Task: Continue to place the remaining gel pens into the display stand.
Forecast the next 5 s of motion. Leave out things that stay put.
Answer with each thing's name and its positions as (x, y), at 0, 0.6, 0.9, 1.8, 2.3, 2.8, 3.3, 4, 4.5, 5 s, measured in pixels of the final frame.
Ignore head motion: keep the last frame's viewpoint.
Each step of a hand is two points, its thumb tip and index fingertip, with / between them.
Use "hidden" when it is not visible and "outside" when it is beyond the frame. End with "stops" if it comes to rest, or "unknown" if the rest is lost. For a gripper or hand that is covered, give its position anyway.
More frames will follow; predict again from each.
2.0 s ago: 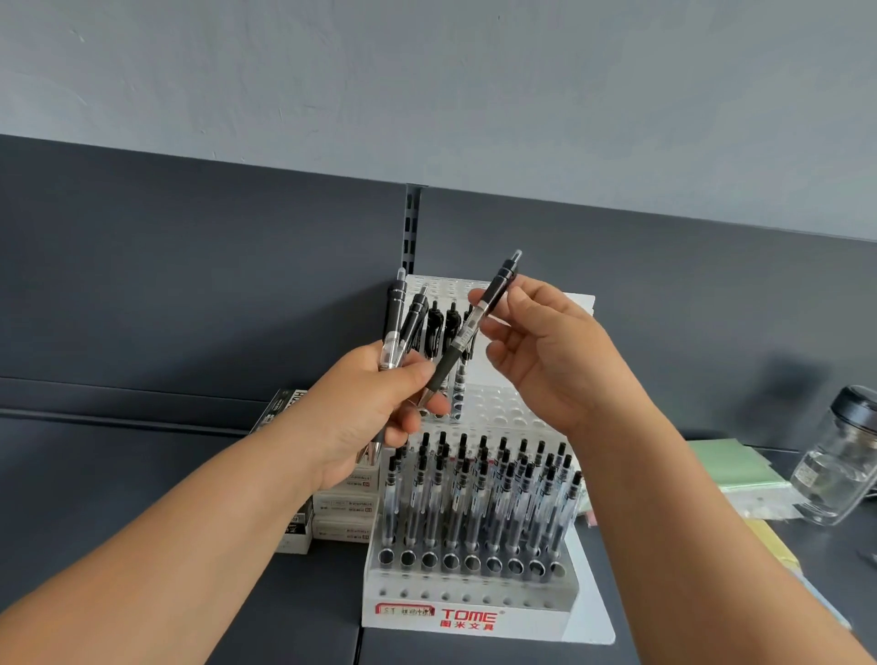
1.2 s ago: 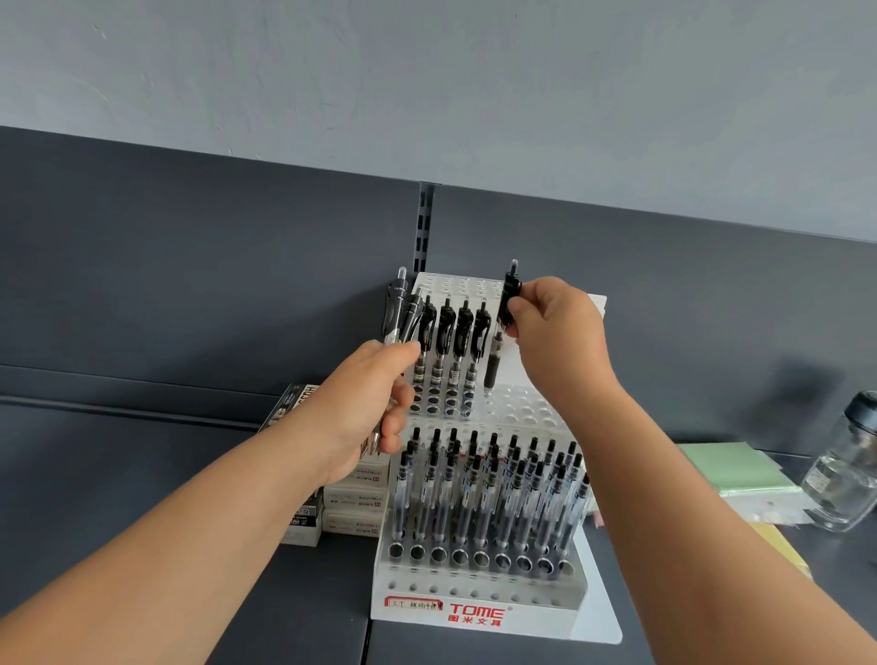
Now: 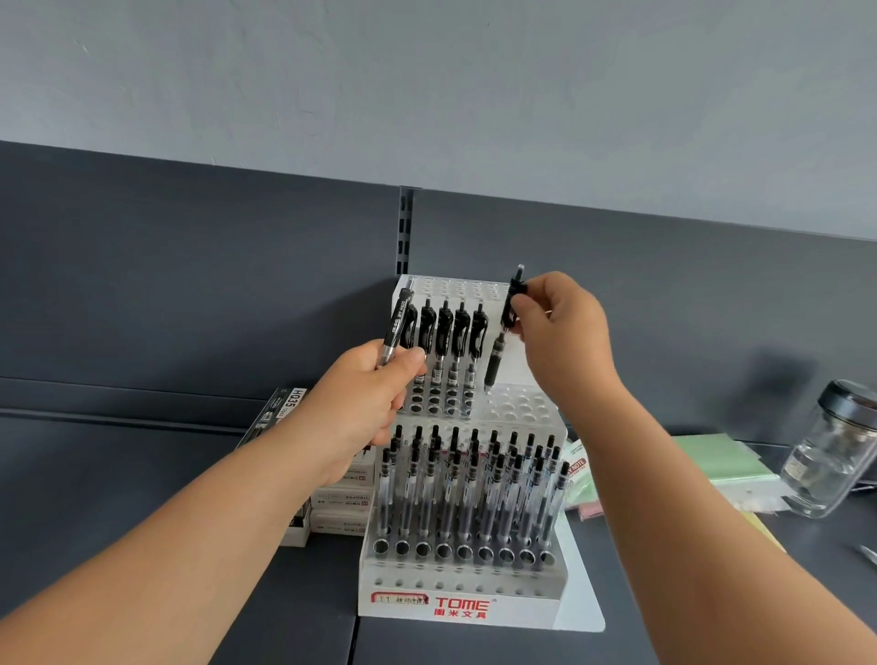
black gel pen: (503, 329) hidden hidden (493, 353) (493, 353) (493, 353) (493, 353) hidden hidden hidden
black gel pen: (392, 343) (419, 350) (454, 350) (548, 323) (536, 325) (523, 357) (509, 376) hidden hidden hidden
left hand: (417, 347)/(426, 365) (440, 357)/(420, 387) (470, 359)/(461, 385) (462, 406)/(440, 374) (461, 407)/(440, 378) (459, 408)/(439, 380) (207, 449)/(176, 374) unknown
right hand: (522, 293)/(514, 300) (470, 302)/(470, 316) (466, 315)/(477, 327) (562, 281)/(555, 279) (545, 281)/(536, 284) (521, 328)/(520, 338) (305, 413)/(321, 365) outside outside outside

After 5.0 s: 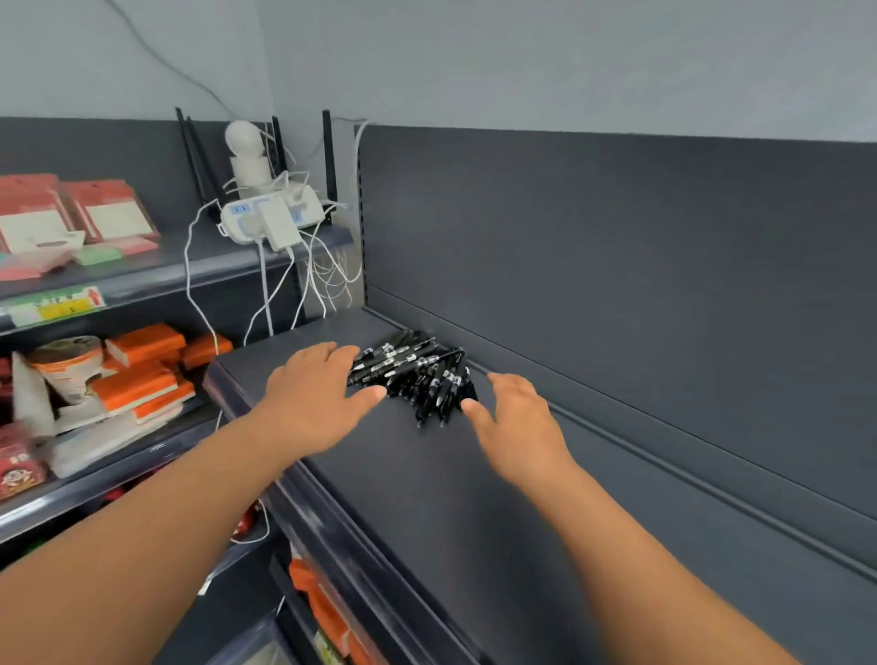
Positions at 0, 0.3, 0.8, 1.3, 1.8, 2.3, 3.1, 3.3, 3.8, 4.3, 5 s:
bunch of black gel pens: hidden hidden (387, 351) (381, 351) (378, 348) (382, 340) (448, 363) (549, 437) hidden hidden hidden
black gel pen: hidden hidden hidden (445, 373) (438, 365) (444, 356) (514, 383) (669, 512) hidden hidden hidden
black gel pen: hidden hidden hidden hidden hidden (436, 342) (505, 359) (640, 459) outside hidden hidden
left hand: (381, 382)/(355, 338) (387, 349)/(375, 318) (396, 346)/(388, 329) (391, 348)/(384, 317) (394, 344)/(386, 315) (391, 330)/(397, 316) (477, 358)/(467, 351) (593, 435)/(582, 431) unknown
right hand: (467, 396)/(488, 373) (434, 368)/(459, 353) (436, 368)/(471, 366) (433, 370)/(457, 363) (431, 365)/(447, 350) (439, 355)/(443, 344) (513, 385)/(497, 367) (644, 502)/(637, 479) unknown

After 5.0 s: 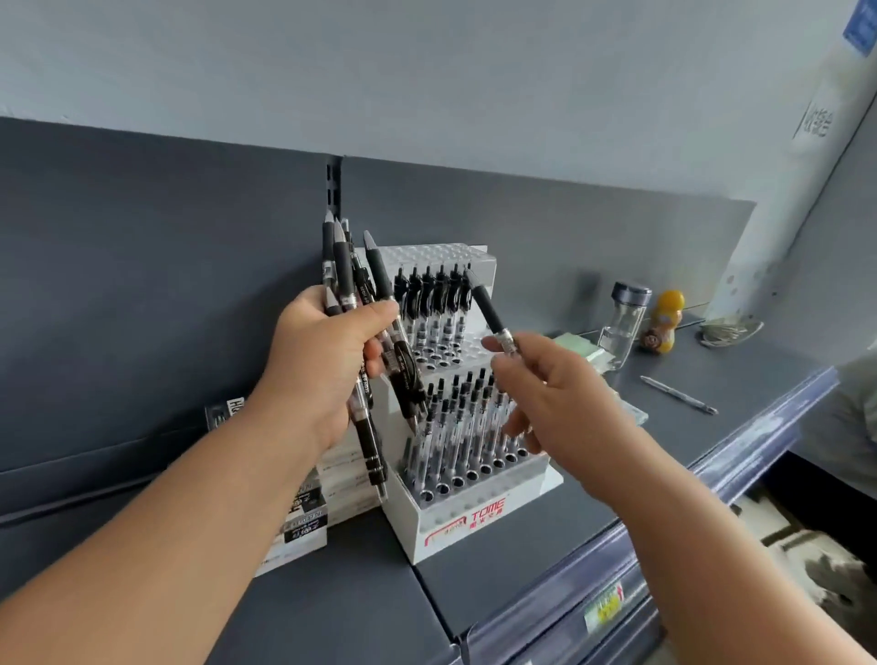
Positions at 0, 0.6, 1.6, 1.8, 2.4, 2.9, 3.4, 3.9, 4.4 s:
bunch of black gel pens: (354, 336) (428, 306) (428, 297) (429, 300) (449, 286) (424, 290) (423, 300) (419, 302) (440, 292)
black gel pen: (506, 340) (501, 303) (481, 292) (476, 304) hidden hidden (477, 302) stops
black gel pen: (393, 322) (466, 288) (468, 280) (468, 284) (493, 273) (483, 247) (530, 266) (508, 297) (510, 296)
black gel pen: hidden (460, 324) (457, 311) (457, 315) (476, 304) (456, 302) (453, 310) (450, 310) (469, 312)
left hand: (394, 308)/(376, 302) (448, 275)/(433, 272) (456, 272)/(434, 264) (454, 276)/(438, 269) (481, 264)/(457, 254) (452, 261)/(431, 255) (451, 272)/(429, 267) (452, 273)/(421, 269) (486, 273)/(448, 255)
right hand: (495, 354)/(491, 366) (525, 321)/(525, 309) (486, 260)/(485, 251) (481, 279)/(483, 275) (481, 260)/(474, 261) (500, 284)/(495, 269) (531, 231)/(536, 225) (491, 277)/(497, 275) (479, 245)/(474, 249)

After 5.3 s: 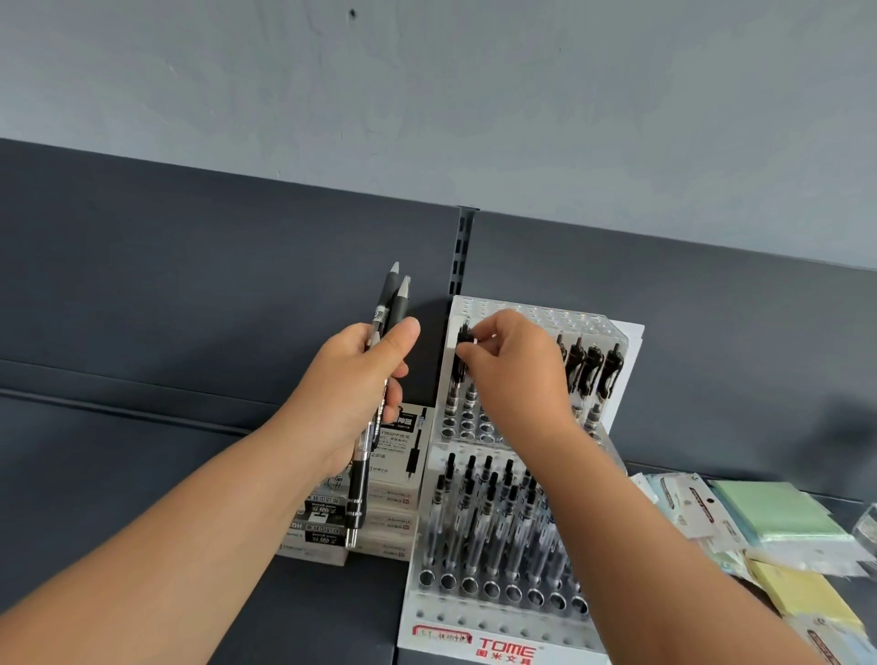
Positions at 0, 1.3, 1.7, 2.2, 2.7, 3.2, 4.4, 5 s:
bunch of black gel pens: (377, 377) (328, 335) (348, 357) (391, 368) (398, 367) (423, 357) (407, 350) (417, 361)
black gel pen: hidden (420, 364) (457, 347) (496, 340) (478, 373) stops
black gel pen: hidden hidden hidden (401, 386) (410, 384) (477, 365) (515, 340) (496, 378)
black gel pen: hidden hidden hidden (395, 359) (403, 358) (426, 384) (413, 363) (426, 375)
left hand: (410, 318)/(408, 347) (344, 295)/(348, 315) (394, 329)/(377, 341) (402, 368)/(411, 362) (412, 367)/(419, 358) (447, 367)/(454, 367) (417, 347)/(429, 341) (429, 364)/(443, 373)
right hand: (466, 334)/(471, 332) (435, 377)/(432, 370) (482, 347)/(496, 333) (511, 308)/(503, 304) (487, 349)/(491, 357) (519, 325)/(539, 306) (527, 314)/(516, 315) (504, 366)/(500, 375)

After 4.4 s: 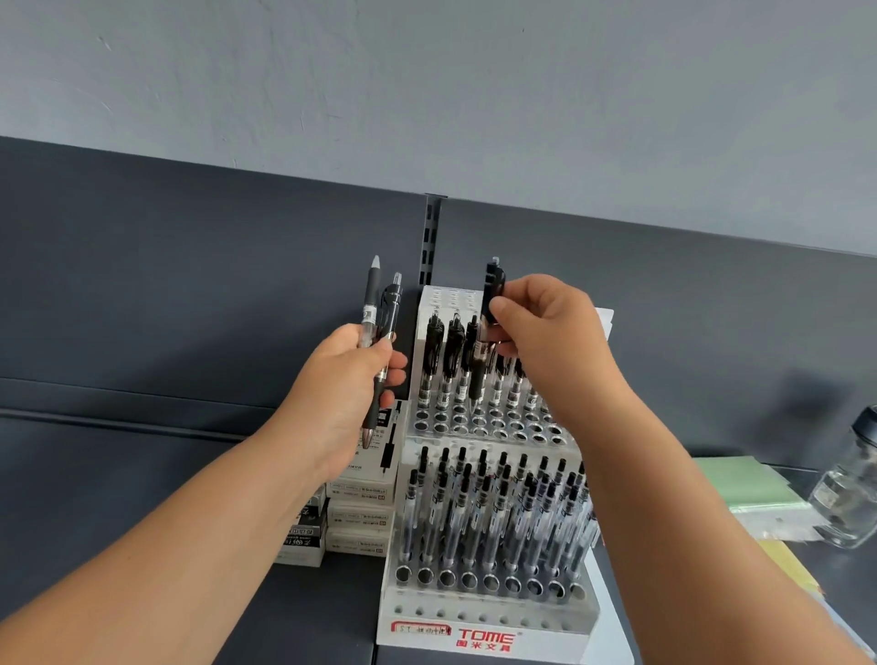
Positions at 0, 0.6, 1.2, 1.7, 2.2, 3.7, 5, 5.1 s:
bunch of black gel pens: (375, 343) (385, 354) (423, 348) (403, 334) (421, 347) (509, 378) hidden hidden
black gel pen: (485, 329) (468, 368) (468, 368) (468, 368) (468, 368) (468, 368) hidden hidden
black gel pen: (382, 357) (395, 368) (445, 376) (506, 336) (486, 369) (489, 373) hidden hidden
left hand: (385, 340)/(398, 333) (398, 357)/(414, 365) (441, 363)/(460, 374) (413, 354)/(430, 363) (395, 367)/(437, 363) (479, 441)/(458, 398) outside outside
right hand: (496, 302)/(485, 304) (476, 356)/(472, 365) (478, 327)/(462, 313) (527, 290)/(523, 291) (495, 338)/(495, 341) (515, 358)/(507, 366) outside outside

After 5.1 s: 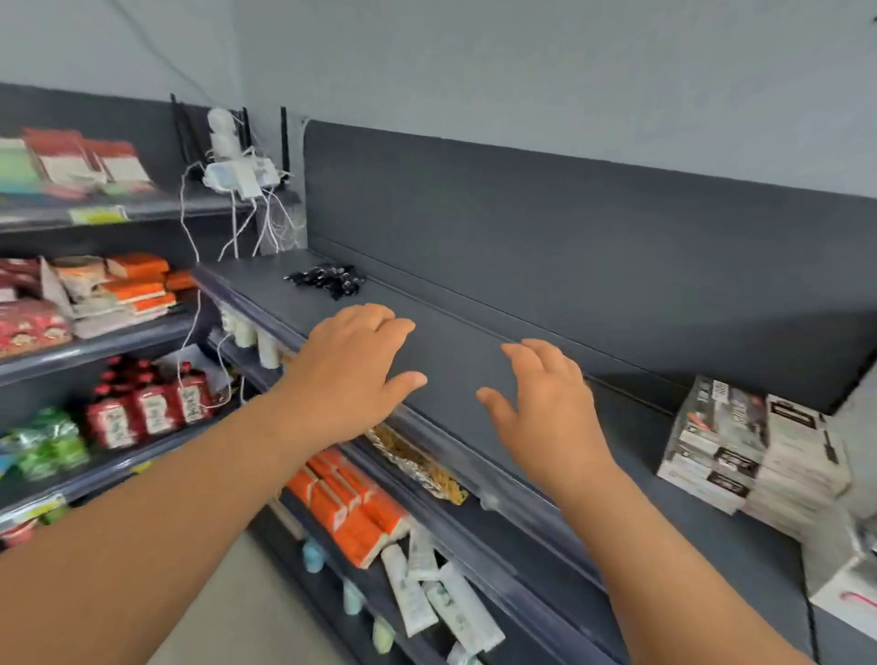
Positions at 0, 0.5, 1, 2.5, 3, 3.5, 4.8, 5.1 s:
bunch of black gel pens: hidden hidden hidden (315, 269) (313, 270) (313, 254) (479, 359) (588, 421)
small bunch of black gel pens: hidden hidden hidden (345, 280) (345, 280) (339, 270) (447, 418) (562, 508)
left hand: (429, 368)/(415, 311) (283, 323)/(273, 280) (295, 269)/(289, 240) (321, 267)/(324, 248) (313, 270)/(320, 250) (308, 259)/(320, 252) (493, 377)/(495, 361) (612, 460)/(607, 434)
right hand: (482, 388)/(504, 343) (345, 330)/(367, 297) (332, 284)/(348, 261) (341, 277)/(353, 271) (341, 280)/(353, 271) (337, 268)/(347, 258) (462, 383)/(481, 363) (580, 491)/(609, 457)

